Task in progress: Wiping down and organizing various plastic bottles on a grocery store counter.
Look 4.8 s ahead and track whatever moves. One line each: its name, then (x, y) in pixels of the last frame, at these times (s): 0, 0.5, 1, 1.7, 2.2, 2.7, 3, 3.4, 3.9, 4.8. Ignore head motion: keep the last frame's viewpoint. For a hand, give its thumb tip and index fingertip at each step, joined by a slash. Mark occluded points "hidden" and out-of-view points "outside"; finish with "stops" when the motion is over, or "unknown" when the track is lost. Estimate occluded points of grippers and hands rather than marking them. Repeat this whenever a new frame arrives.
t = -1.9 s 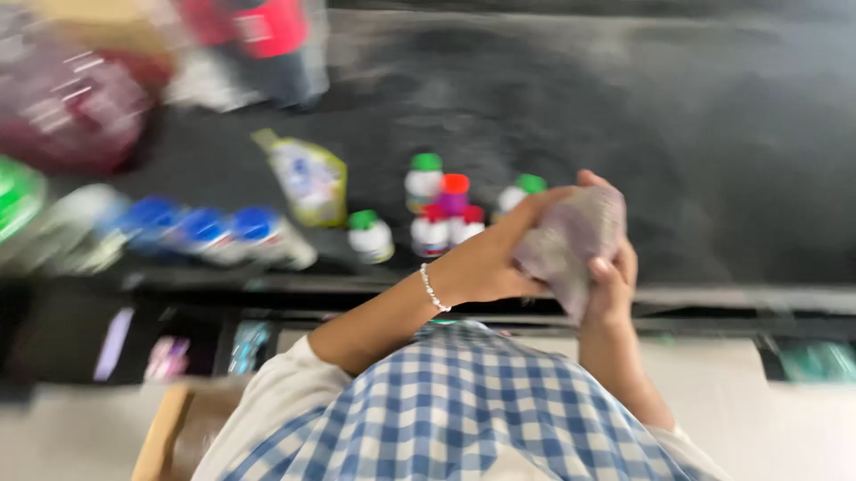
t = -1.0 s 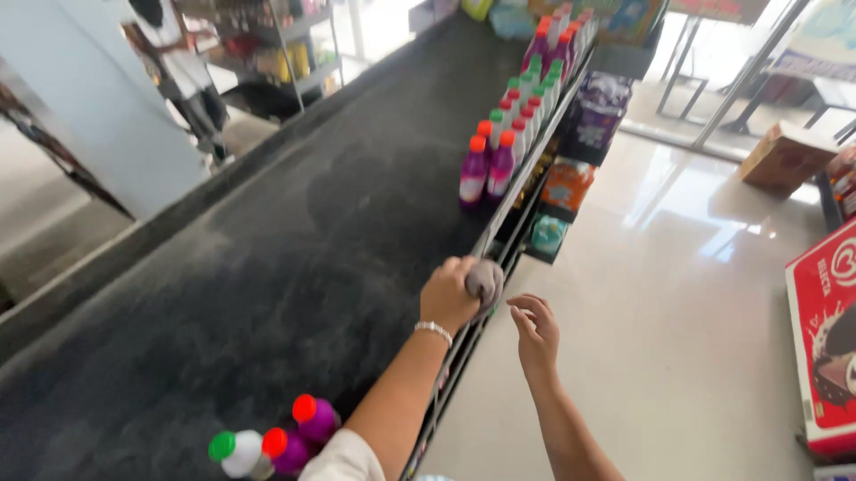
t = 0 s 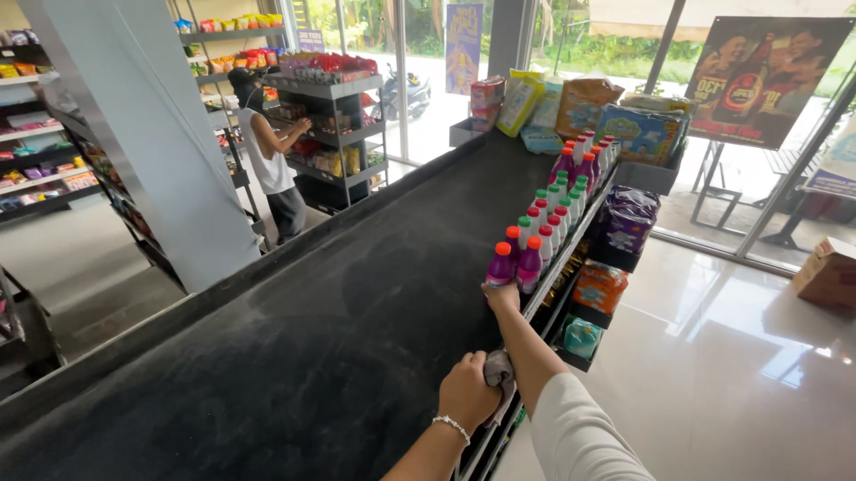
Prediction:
gray-purple cleaning cloth: (499, 371) (477, 388) outside hidden hidden outside outside outside outside outside
purple bottle with orange cap: (500, 270) (443, 308) outside outside outside outside outside outside outside outside
left hand: (502, 378)/(488, 367) (470, 396)/(463, 358) outside unknown
right hand: (482, 282)/(515, 274) (442, 332)/(435, 321) outside outside outside outside outside outside outside outside

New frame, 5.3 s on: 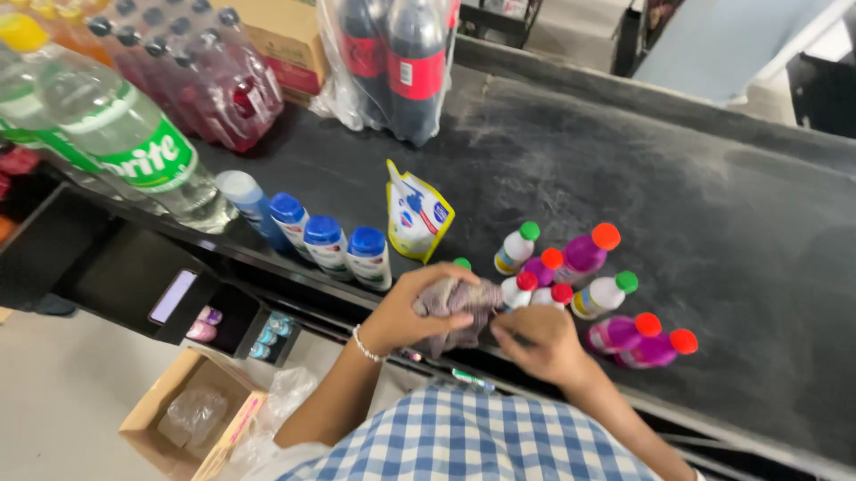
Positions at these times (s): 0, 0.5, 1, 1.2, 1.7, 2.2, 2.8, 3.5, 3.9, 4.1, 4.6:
gray-purple cleaning cloth: (457, 310) (477, 314) (531, 327) (572, 342) outside outside outside outside outside (840, 422) (612, 300)
purple bottle with orange cap: hidden hidden hidden hidden outside outside outside outside outside outside (616, 339)
left hand: (469, 321)/(474, 284) (486, 325)/(493, 288) (546, 340)/(562, 302) (588, 363)/(616, 316) outside outside outside outside outside (849, 445)/outside (639, 320)/(612, 289)
right hand: (498, 335)/(501, 330) (504, 342)/(508, 335) (551, 340)/(544, 332) (573, 341)/(567, 325) outside outside outside outside outside outside (580, 356)/(577, 303)

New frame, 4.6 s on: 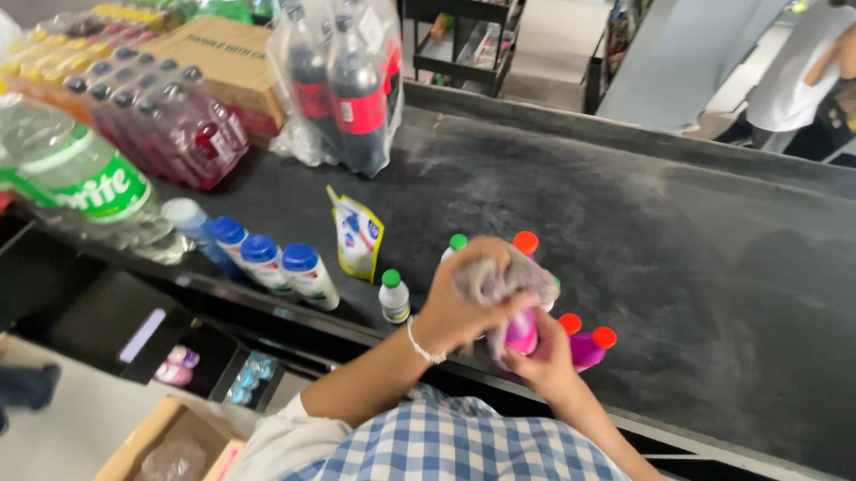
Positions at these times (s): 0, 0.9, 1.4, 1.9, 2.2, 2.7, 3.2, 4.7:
gray-purple cleaning cloth: (503, 287) (499, 277) (464, 285) (466, 335) (433, 299) (494, 270) (474, 306) (486, 323)
purple bottle with orange cap: (522, 329) (549, 247) (520, 284) (527, 292) (561, 289) (516, 316) (608, 279) (580, 296)
left hand: (526, 304)/(503, 278) (520, 351)/(537, 329) (485, 307)/(494, 259) (479, 317)/(492, 298) (444, 289)/(437, 261) (496, 286)/(515, 268) (476, 288)/(485, 272) (483, 309)/(497, 290)
right hand: (505, 354)/(506, 307) (544, 291)/(522, 259) (480, 317)/(501, 266) (486, 314)/(506, 266) (536, 317)/(549, 268) (487, 344)/(519, 273) (565, 294)/(625, 253) (582, 287)/(577, 274)

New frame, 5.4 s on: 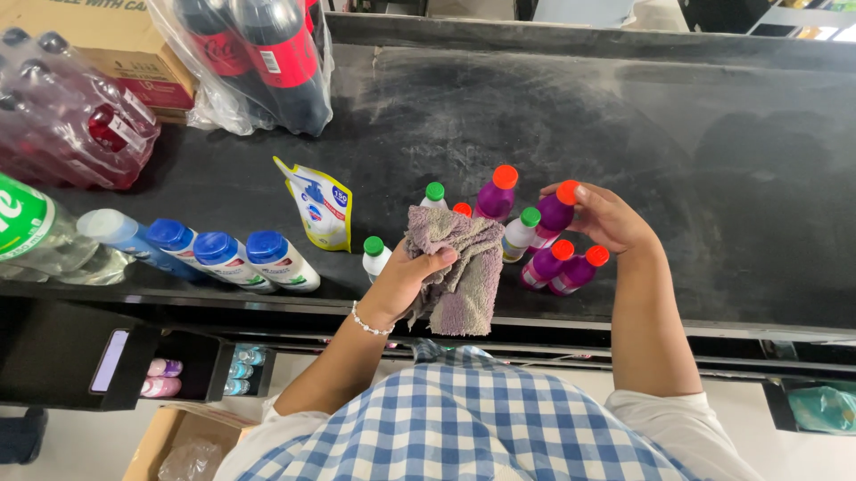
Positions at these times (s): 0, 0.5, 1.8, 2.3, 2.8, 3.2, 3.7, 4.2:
gray-purple cleaning cloth: (457, 267) (486, 283) outside (803, 311) outside outside (810, 333) (708, 350)
purple bottle with orange cap: (552, 214) (570, 222) stops
left hand: (449, 254)/(458, 233) (477, 279)/(480, 270) outside (847, 329)/(825, 322) outside outside outside/(829, 342) (737, 362)/(727, 335)
right hand: (578, 185)/(550, 191) (647, 187)/(639, 173) outside (846, 308)/(850, 311) outside outside outside (810, 305)/(797, 254)

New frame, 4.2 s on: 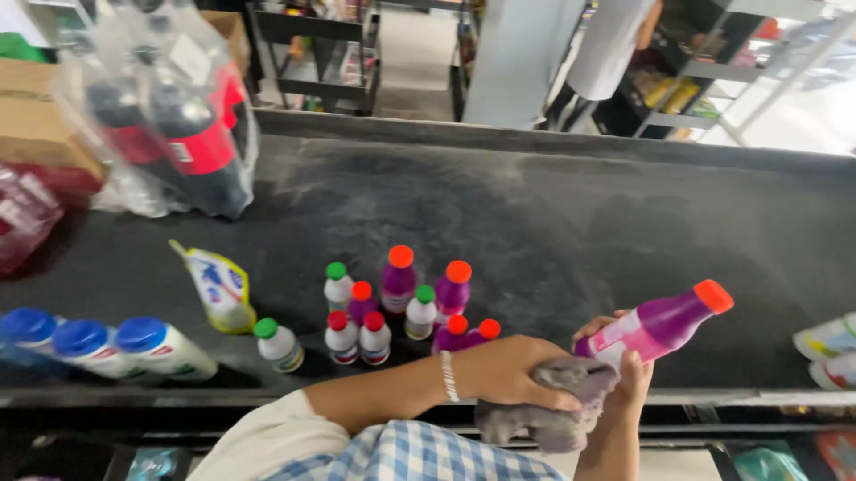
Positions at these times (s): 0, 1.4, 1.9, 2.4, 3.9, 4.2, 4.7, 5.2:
gray-purple cleaning cloth: (555, 404) (340, 340) (367, 335) (344, 333) (522, 385) (601, 383) (549, 366) (561, 436)
purple bottle with orange cap: (653, 327) (365, 252) (457, 273) (491, 298) (491, 306) stops
left hand: (572, 410)/(572, 388) (382, 414)/(371, 361) (378, 339)/(378, 315) (349, 350)/(344, 325) (482, 386)/(497, 362) (482, 403)/(488, 402) (492, 399)/(502, 395) (526, 423)/(548, 403)
right hand: (627, 354)/(619, 313) (427, 272)/(360, 262) (440, 305)/(483, 252) (483, 320)/(497, 280) (558, 385)/(552, 371) (656, 393)/(633, 384) (557, 375)/(574, 357) (550, 430)/(564, 401)

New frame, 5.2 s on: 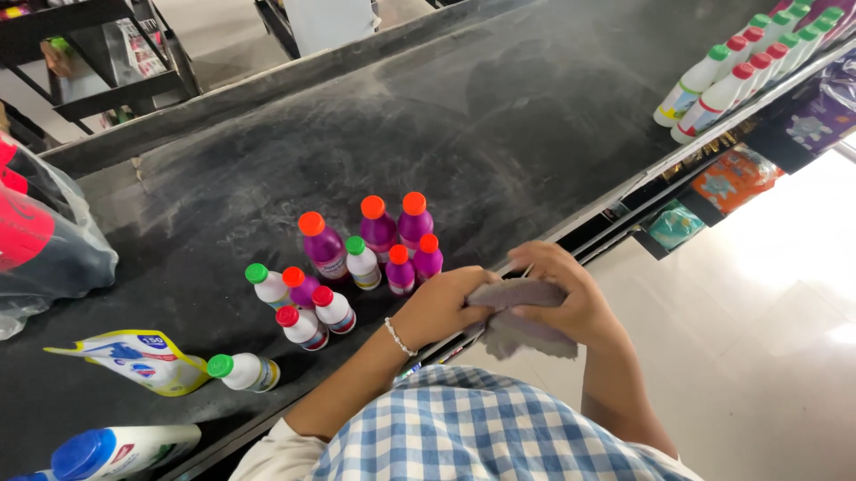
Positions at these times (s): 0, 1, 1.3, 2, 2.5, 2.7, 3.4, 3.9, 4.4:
gray-purple cleaning cloth: (522, 313) (479, 295) (409, 319) (293, 388) (343, 394) (372, 361) (303, 404) (291, 446) outside
left hand: (490, 317)/(500, 289) (438, 317)/(431, 267) (429, 337)/(402, 272) (246, 404)/(236, 397) (313, 390)/(308, 370) (359, 361)/(365, 332) (239, 406)/(240, 393) (243, 458)/(235, 436) outside
right hand: (511, 315)/(511, 285) (501, 272)/(508, 252) (412, 302)/(415, 296) (365, 331)/(297, 329) (388, 340)/(363, 341) (378, 380)/(353, 325) (363, 372)/(342, 362) (353, 397)/(316, 404) (322, 433)/(287, 440)

